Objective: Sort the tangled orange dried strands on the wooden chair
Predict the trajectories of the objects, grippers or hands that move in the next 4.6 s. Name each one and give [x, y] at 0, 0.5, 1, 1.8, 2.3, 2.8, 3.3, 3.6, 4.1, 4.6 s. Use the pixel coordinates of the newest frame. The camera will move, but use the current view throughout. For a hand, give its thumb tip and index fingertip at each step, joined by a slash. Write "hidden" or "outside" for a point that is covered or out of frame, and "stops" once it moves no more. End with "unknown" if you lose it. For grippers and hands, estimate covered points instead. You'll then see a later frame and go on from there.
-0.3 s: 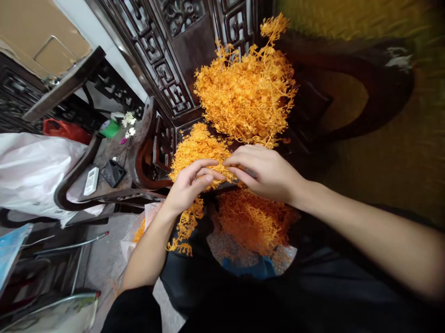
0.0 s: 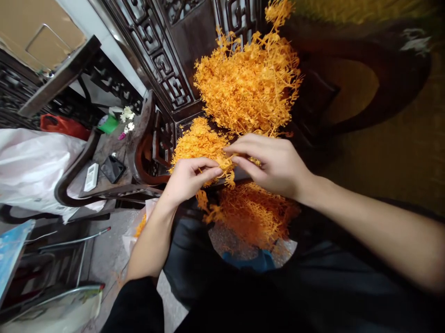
branching orange sprig: [217, 178] [221, 180] [198, 188] [216, 162] [208, 158] [211, 154] [208, 158] [207, 161] [212, 159] [203, 183]
left hand: [225, 171]/[222, 171] [223, 165]/[217, 174] [211, 162]/[204, 172] [229, 167]/[207, 158] [203, 151]/[181, 149] [203, 151]/[190, 147] [208, 152]/[193, 149] [209, 154]/[193, 151] [225, 164]/[214, 158] [213, 170]/[199, 172]
right hand: [236, 157]/[221, 159] [245, 156]/[222, 154] [403, 25]/[386, 61] [229, 171]/[234, 170] [245, 147]/[246, 152] [244, 153]/[252, 142] [257, 114]/[256, 130] [252, 117]/[246, 113] [222, 159]/[213, 147] [275, 109]/[280, 114]

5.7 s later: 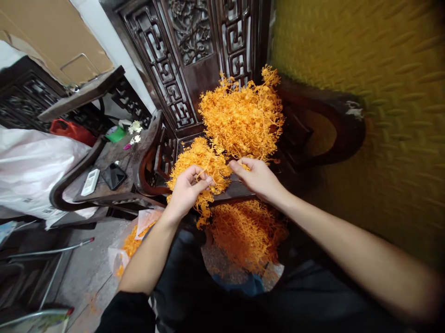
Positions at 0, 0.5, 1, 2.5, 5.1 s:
branching orange sprig: [207, 183] [205, 184] [208, 192] [206, 184] hidden
left hand: [215, 178]/[203, 180] [210, 181]/[194, 186] [213, 190]/[192, 193] [207, 177]/[188, 183] unknown
right hand: [227, 163]/[238, 176] [251, 151]/[248, 146] unknown

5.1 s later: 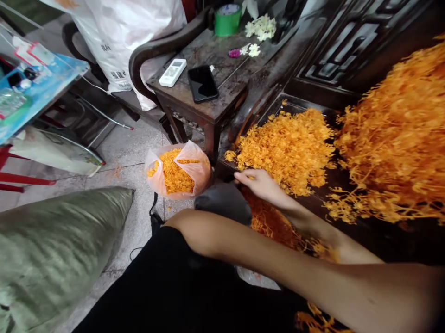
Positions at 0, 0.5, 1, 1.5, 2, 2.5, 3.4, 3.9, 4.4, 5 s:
branching orange sprig: hidden hidden outside outside outside outside outside outside outside [324, 133]
right hand: [232, 173]/[232, 183] [201, 166]/[204, 166] [339, 191]/[337, 191] unknown

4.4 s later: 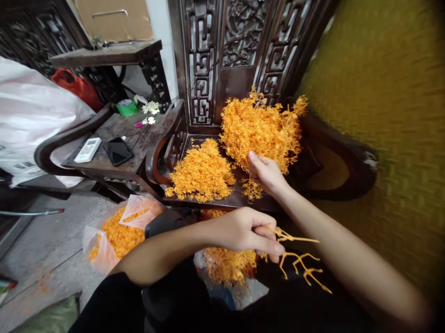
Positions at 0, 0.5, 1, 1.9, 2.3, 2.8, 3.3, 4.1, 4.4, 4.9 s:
branching orange sprig: [289, 252] [180, 170] [186, 161] [152, 145] [198, 152] [227, 180] [256, 195] [264, 203] [269, 212] [282, 198]
left hand: [307, 260]/[259, 237] [197, 153]/[178, 158] [202, 156]/[181, 160] [160, 144]/[149, 156] [210, 157]/[187, 158] [250, 178]/[224, 167] [274, 194]/[262, 167] [276, 187]/[259, 182] [279, 201]/[272, 194] [275, 193]/[261, 203]

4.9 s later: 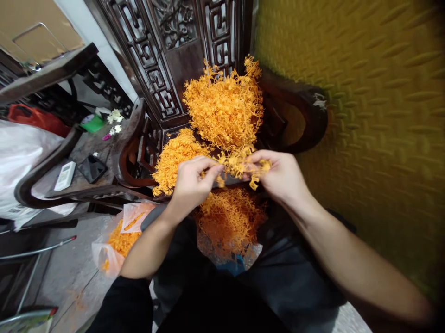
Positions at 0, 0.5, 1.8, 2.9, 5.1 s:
branching orange sprig: [233, 166] [220, 177] [186, 201] [194, 186] [216, 178]
left hand: [222, 164]/[216, 176] [223, 172]/[212, 185] [199, 161]/[193, 167] [193, 147]/[194, 153] [213, 175]/[212, 181]
right hand: [243, 160]/[247, 162] [266, 153]/[252, 155] unknown

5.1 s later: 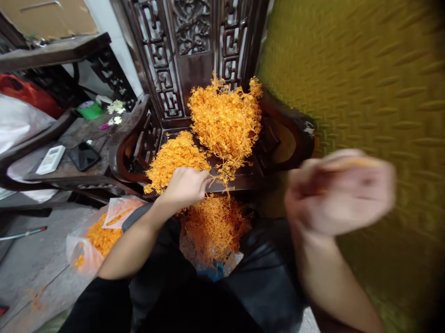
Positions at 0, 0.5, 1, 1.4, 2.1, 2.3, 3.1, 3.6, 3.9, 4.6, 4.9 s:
branching orange sprig: [212, 183] [204, 180] [201, 177] [197, 184] [229, 185] [218, 194] [212, 174] [226, 191] [227, 195] [214, 182] [213, 181]
left hand: [210, 180]/[207, 185] [214, 169]/[205, 163] [200, 160]/[197, 161] [206, 158]/[202, 157] [228, 196]/[224, 194] [217, 188]/[208, 191] [210, 175]/[201, 175] [217, 191]/[209, 192] [221, 194]/[215, 195] [218, 176]/[206, 177] [219, 171]/[202, 175]

